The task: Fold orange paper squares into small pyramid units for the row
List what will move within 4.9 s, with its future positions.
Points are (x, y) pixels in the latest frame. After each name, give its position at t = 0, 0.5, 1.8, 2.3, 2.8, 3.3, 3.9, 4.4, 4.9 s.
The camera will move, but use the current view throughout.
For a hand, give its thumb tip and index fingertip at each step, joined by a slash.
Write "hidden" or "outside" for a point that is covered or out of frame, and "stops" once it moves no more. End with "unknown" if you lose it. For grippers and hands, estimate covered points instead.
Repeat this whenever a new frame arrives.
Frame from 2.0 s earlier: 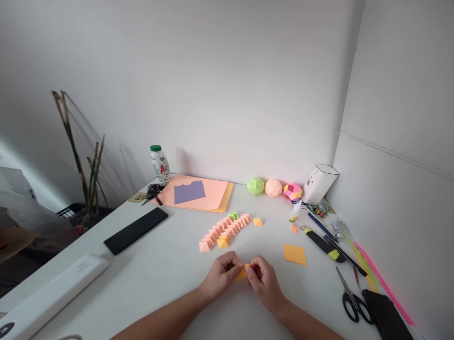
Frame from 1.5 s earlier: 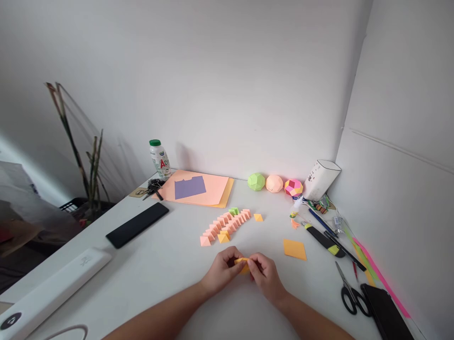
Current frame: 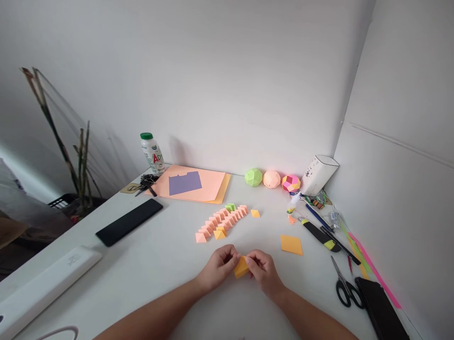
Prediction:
orange paper square: (241, 266) (241, 267) (243, 260) (241, 255) (244, 256) (242, 257) (244, 255) (245, 256) (241, 257)
left hand: (241, 255)/(231, 264) (239, 250)/(233, 261) (241, 257)/(239, 257) (242, 258)/(244, 247) (241, 261)/(244, 245) (243, 264)/(247, 245) (245, 260)/(240, 263) (241, 256)/(234, 259) (243, 262)/(243, 253)
right hand: (247, 258)/(249, 268) (247, 259)/(251, 269) (245, 258)/(250, 265) (245, 259)/(247, 266) (249, 254)/(252, 262) (247, 256)/(252, 265) (251, 251)/(253, 262) (252, 249)/(254, 259) (247, 255)/(249, 266)

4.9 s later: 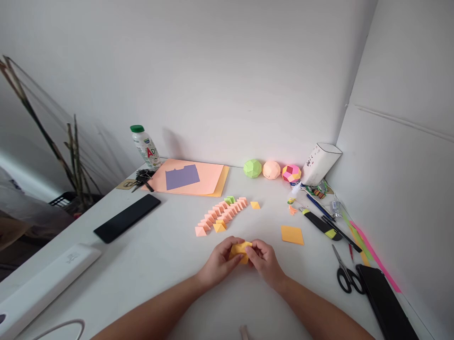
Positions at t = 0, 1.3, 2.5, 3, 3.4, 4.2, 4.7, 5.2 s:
orange paper square: (241, 249) (242, 250) (241, 253) (242, 253) (242, 254) (240, 258) (241, 260) (241, 263)
left hand: (243, 254)/(243, 245) (245, 251)/(245, 261) (244, 254)/(240, 266) (244, 254)/(239, 266) (245, 254)/(240, 266) (244, 247)/(241, 258) (241, 247)/(240, 261) (241, 253)/(236, 257)
right hand: (247, 247)/(250, 257) (248, 248)/(250, 247) (248, 247)/(250, 251) (250, 244)/(251, 252) (249, 248)/(247, 247) (247, 250)/(244, 253) (247, 249)/(246, 254) (244, 253)/(245, 260)

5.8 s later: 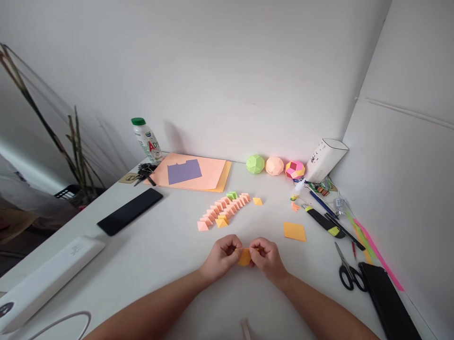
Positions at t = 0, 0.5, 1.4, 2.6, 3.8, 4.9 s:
orange paper square: (245, 257) (244, 249) (245, 249) (244, 246) (243, 248) (245, 250)
left hand: (245, 248)/(238, 254) (241, 238)/(238, 246) (244, 247)/(248, 240) (247, 248)/(253, 247) (245, 247)/(246, 251) (246, 244)/(245, 240)
right hand: (250, 250)/(252, 255) (254, 240)/(255, 244) (248, 247)/(255, 254) (250, 245)/(252, 242) (250, 244)/(250, 253) (248, 244)/(243, 245)

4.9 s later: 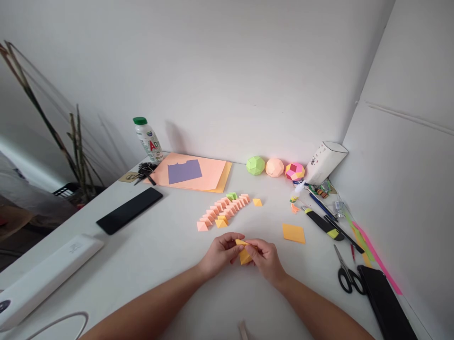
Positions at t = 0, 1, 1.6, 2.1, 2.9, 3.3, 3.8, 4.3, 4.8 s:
left hand: (245, 245)/(244, 241) (245, 244)/(242, 247) (245, 247)/(241, 255) (245, 244)/(239, 250) stops
right hand: (248, 245)/(242, 246) (247, 248)/(241, 251) (248, 247)/(248, 255) (250, 245)/(244, 242) (248, 246)/(242, 244) (248, 246)/(241, 251) (247, 247)/(243, 254) (247, 247)/(246, 258) (248, 246)/(246, 254)

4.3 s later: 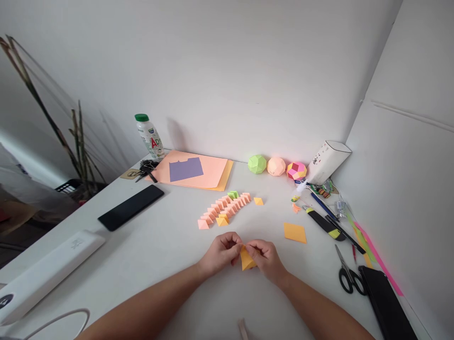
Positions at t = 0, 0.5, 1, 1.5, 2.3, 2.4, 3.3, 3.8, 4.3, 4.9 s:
orange paper square: (246, 258) (245, 255) (244, 253) (242, 252) (244, 254) (244, 253) (244, 247) stops
left hand: (244, 245)/(239, 248) (243, 238)/(239, 246) (245, 242)/(240, 249) (245, 243)/(240, 249) (243, 241)/(238, 247) (241, 237)/(235, 245) (241, 238)/(238, 235) (244, 242)/(246, 234) (243, 243)/(248, 236) (244, 245)/(248, 238)
right hand: (248, 246)/(247, 257) (249, 245)/(247, 253) (250, 244)/(249, 255) (248, 248)/(247, 248) (249, 246)/(252, 253) (250, 244)/(254, 251) (250, 244)/(249, 241) stops

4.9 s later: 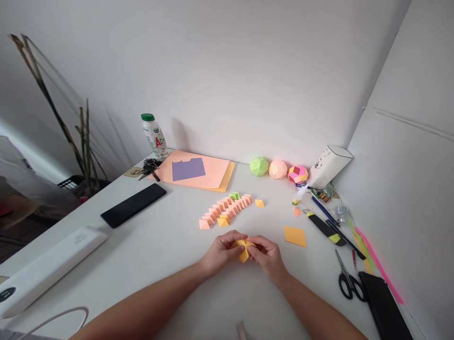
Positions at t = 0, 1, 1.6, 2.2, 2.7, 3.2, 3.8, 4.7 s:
left hand: (245, 247)/(249, 239) (245, 246)/(247, 238) (244, 245)/(247, 242) (244, 243)/(245, 246) (245, 246)/(246, 248) (245, 246)/(244, 251) (246, 243)/(241, 248) (241, 235)/(239, 240)
right hand: (250, 247)/(247, 242) (251, 246)/(249, 243) (250, 246)/(248, 242) (250, 246)/(249, 244) (250, 247)/(247, 248) (250, 249)/(249, 251) (255, 244)/(255, 245) (256, 242)/(256, 248)

